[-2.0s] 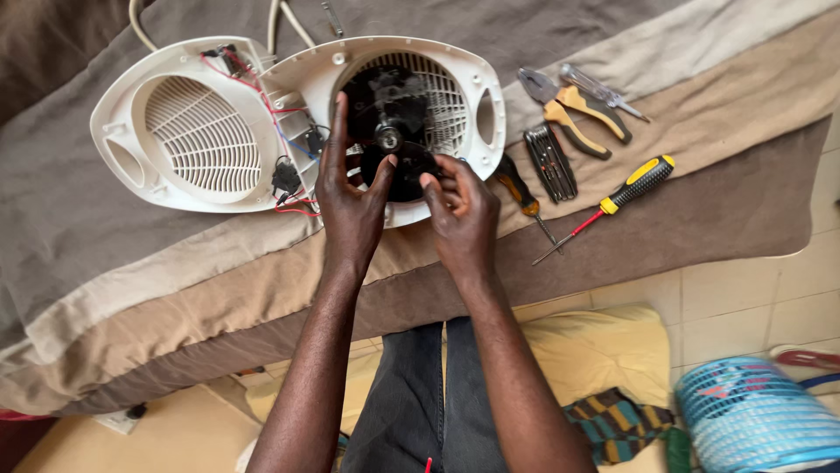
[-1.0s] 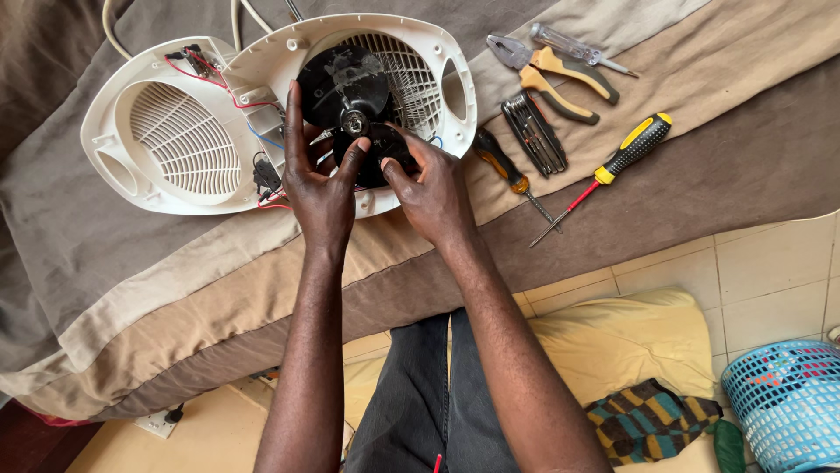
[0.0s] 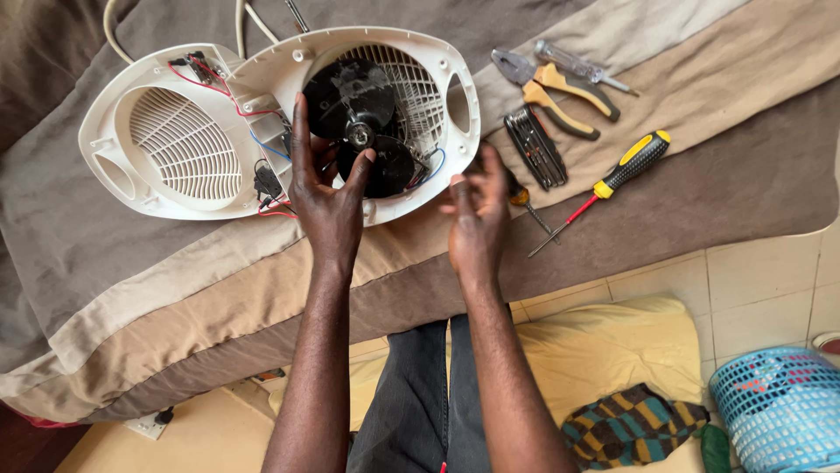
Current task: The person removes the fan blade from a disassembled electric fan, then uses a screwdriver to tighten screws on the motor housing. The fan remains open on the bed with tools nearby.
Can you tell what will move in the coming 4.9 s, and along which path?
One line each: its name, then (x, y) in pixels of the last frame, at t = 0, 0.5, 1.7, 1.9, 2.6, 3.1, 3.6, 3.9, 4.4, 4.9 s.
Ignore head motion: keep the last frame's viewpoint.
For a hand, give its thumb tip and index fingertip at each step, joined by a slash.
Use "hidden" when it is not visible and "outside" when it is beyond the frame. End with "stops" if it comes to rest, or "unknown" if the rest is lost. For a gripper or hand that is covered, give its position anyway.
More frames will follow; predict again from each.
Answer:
white fan housing half with motor: (361, 122) (353, 70) (333, 21) (337, 7) (341, 8) (346, 22) (346, 18) (348, 20) (350, 13) (357, 16)
white fan cover with grille: (180, 134) (203, 170) (210, 149) (222, 146) (222, 115) (239, 119) (244, 119) (246, 120) (255, 122) (259, 130)
black fan blade with metal rotor: (358, 130) (343, 87) (329, 35) (337, 27) (338, 28) (339, 42) stops
left hand: (373, 158)/(298, 99) (366, 108)/(272, 85) (362, 47)/(263, 36) (372, 41)/(274, 34) (369, 46)/(279, 47) (364, 64)/(278, 58) (364, 63)/(282, 63) (367, 63)/(283, 58) (369, 64)/(284, 46) (363, 64)/(289, 48)
right hand: (457, 178)/(489, 151) (464, 79)/(477, 25) outside (409, 4)/outside (391, 31)/(389, 17) (384, 65)/(385, 37) (371, 51)/(375, 18) (371, 47)/(377, 23) (385, 59)/(382, 16) (381, 80)/(385, 17)

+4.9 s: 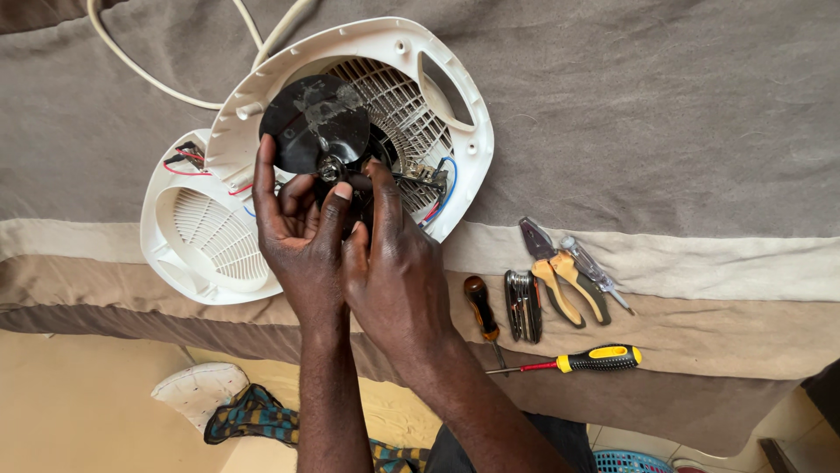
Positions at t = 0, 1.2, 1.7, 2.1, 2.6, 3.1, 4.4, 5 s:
white fan housing half with motor: (354, 138) (351, 151) (350, 159) (347, 151) (343, 144) (340, 157) (349, 163) (350, 159)
white fan cover with grille: (213, 223) (214, 236) (204, 244) (198, 227) (195, 215) (169, 229) (163, 226) (161, 220)
black fan blade with metal rotor: (329, 163) (336, 175) (339, 182) (336, 177) (335, 170) (336, 176) (349, 181) (351, 175)
left hand: (347, 194)/(263, 145) (356, 203)/(275, 162) (363, 202)/(288, 165) (361, 198)/(285, 167) (362, 194)/(285, 160) (361, 198)/(288, 164) (365, 198)/(301, 187) (367, 195)/(301, 184)
right hand: (361, 233)/(384, 166) (401, 231)/(402, 187) (373, 223)/(381, 179) (376, 236)/(386, 187) (392, 220)/(396, 181) (383, 208)/(405, 176) (382, 201)/(410, 181) (378, 194)/(413, 188)

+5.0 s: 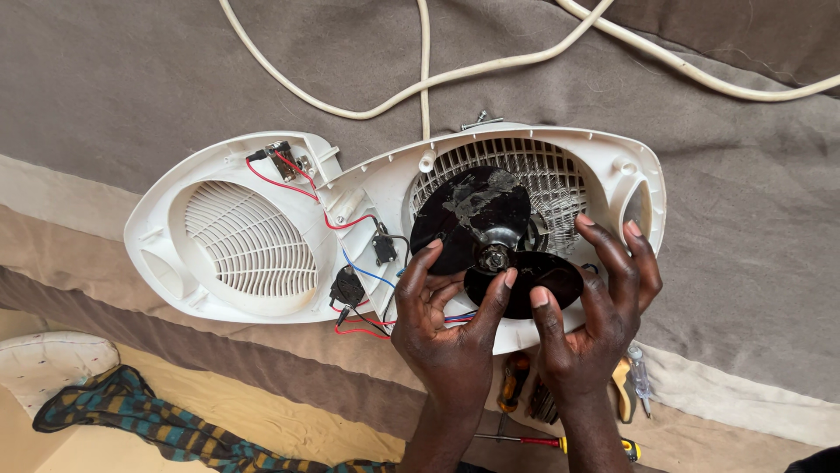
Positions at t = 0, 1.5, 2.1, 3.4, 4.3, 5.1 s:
white fan housing half with motor: (499, 234) (484, 202) (475, 184) (524, 242) (553, 338) (409, 362)
white fan cover with grille: (239, 230) (585, 240) (606, 263) (287, 377) (259, 239) (208, 299)
black fan blade with metal rotor: (493, 251) (489, 240) (503, 233) (531, 286) (396, 406) (396, 406)
left hand: (508, 280)/(437, 243) (529, 265)/(452, 233) (535, 262)/(469, 230) (525, 344)/(456, 274) (299, 300)/(310, 293) (236, 338)/(243, 332)
right hand: (530, 287)/(549, 282) (565, 288)/(575, 281) (571, 288)/(581, 266) (718, 378)/(727, 332) (698, 421)/(712, 361) (478, 431)/(493, 401)

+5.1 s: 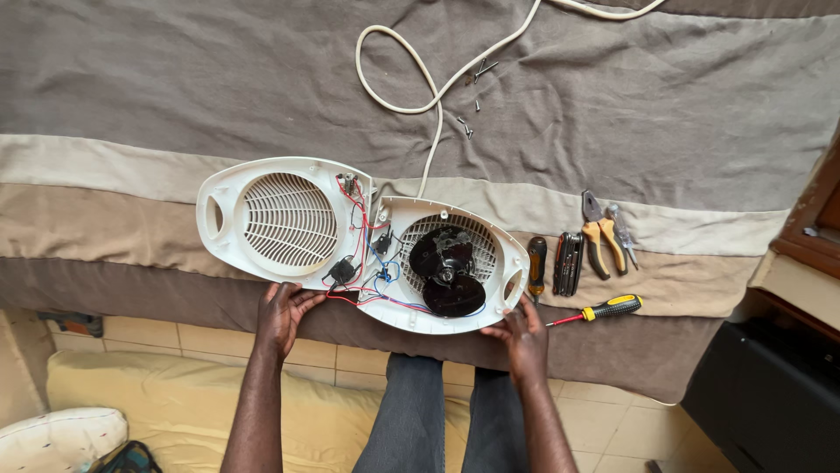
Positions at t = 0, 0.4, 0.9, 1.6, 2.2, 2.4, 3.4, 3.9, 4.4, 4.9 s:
white fan housing half with motor: (444, 265) (455, 249) stops
white fan cover with grille: (285, 222) (304, 203) stops
black fan blade with metal rotor: (446, 272) (446, 272) (446, 272) (457, 261) (472, 250) (458, 247) (424, 269) (449, 291) (443, 301) (435, 305)
long metal screw: (487, 70) (487, 70) (495, 161) (507, 290) (511, 258) (511, 258) (500, 284) (504, 301) (500, 313) (496, 319)
left hand: (295, 283)/(299, 281) (296, 301)/(305, 292) (441, 346)/(451, 335) (452, 251)/(449, 222) (470, 260)/(473, 204) (464, 248)/(441, 211) (421, 255)/(425, 247) (446, 287)/(445, 280) (443, 301)/(444, 293) (440, 305)/(442, 291)
right hand: (511, 309)/(517, 292) (534, 174)/(535, 175) unknown

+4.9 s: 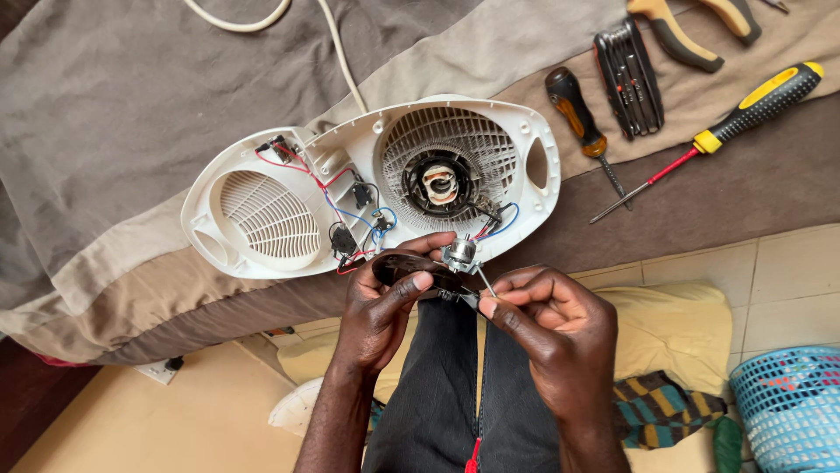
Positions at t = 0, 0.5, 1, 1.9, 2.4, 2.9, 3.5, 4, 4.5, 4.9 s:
black fan blade with metal rotor: (428, 277) (431, 289) (420, 278) (418, 290) (420, 307) (431, 315) (449, 299) (445, 316) (448, 304) (439, 273)
long metal screw: (486, 282) (470, 270) (465, 273) (449, 272) (439, 289) (437, 292) (445, 291) (451, 294) (451, 282) (461, 259)
left hand: (426, 279)/(429, 257) (423, 295)/(424, 277) (407, 279)/(414, 251) (365, 299)/(399, 288) (411, 310)/(413, 257) (426, 302)/(428, 271) (434, 291)/(437, 267) (444, 302)/(446, 277) (444, 290)/(449, 270) (440, 246)/(446, 227)
right hand: (493, 305)/(505, 302) (472, 291)/(481, 282) (470, 292)/(478, 284) (453, 290)/(464, 275) (445, 304)/(456, 288) (445, 309)/(462, 285) (447, 310)/(463, 280) (456, 304)/(457, 300) (459, 294)/(452, 289) (474, 277)/(472, 257)

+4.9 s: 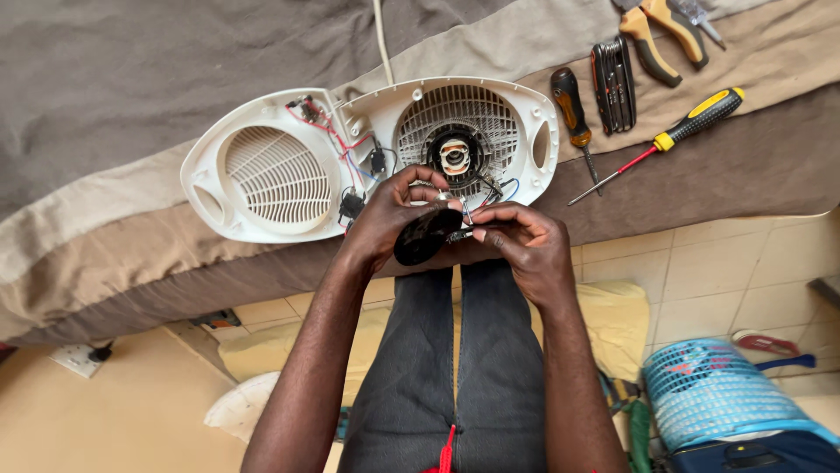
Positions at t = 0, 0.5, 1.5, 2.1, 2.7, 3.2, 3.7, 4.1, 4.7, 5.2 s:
black fan blade with metal rotor: (440, 234) (450, 181) (450, 165) (438, 171) (437, 173) (437, 175) (437, 174) (443, 165) stops
long metal screw: (467, 217) (473, 175) (480, 147) (475, 150) (464, 178) (464, 182) (465, 176) (470, 163) (467, 159) (464, 167)
left hand: (448, 204)/(453, 188) (442, 199)/(434, 179) (443, 182)/(438, 173) (434, 180)/(425, 167) (430, 180)/(415, 160) (430, 180)/(425, 170) (431, 178)/(428, 173) (438, 168)/(430, 162) (426, 172)/(422, 166) (425, 174)/(428, 172)
right hand: (478, 234)/(478, 216) (477, 193)/(481, 183) (481, 169)/(487, 153) (490, 160)/(480, 155) (481, 177)/(469, 172) (478, 184)/(469, 178) (479, 178)/(471, 174) (485, 163)/(474, 160) (473, 167)/(470, 157) (491, 174)/(468, 167)

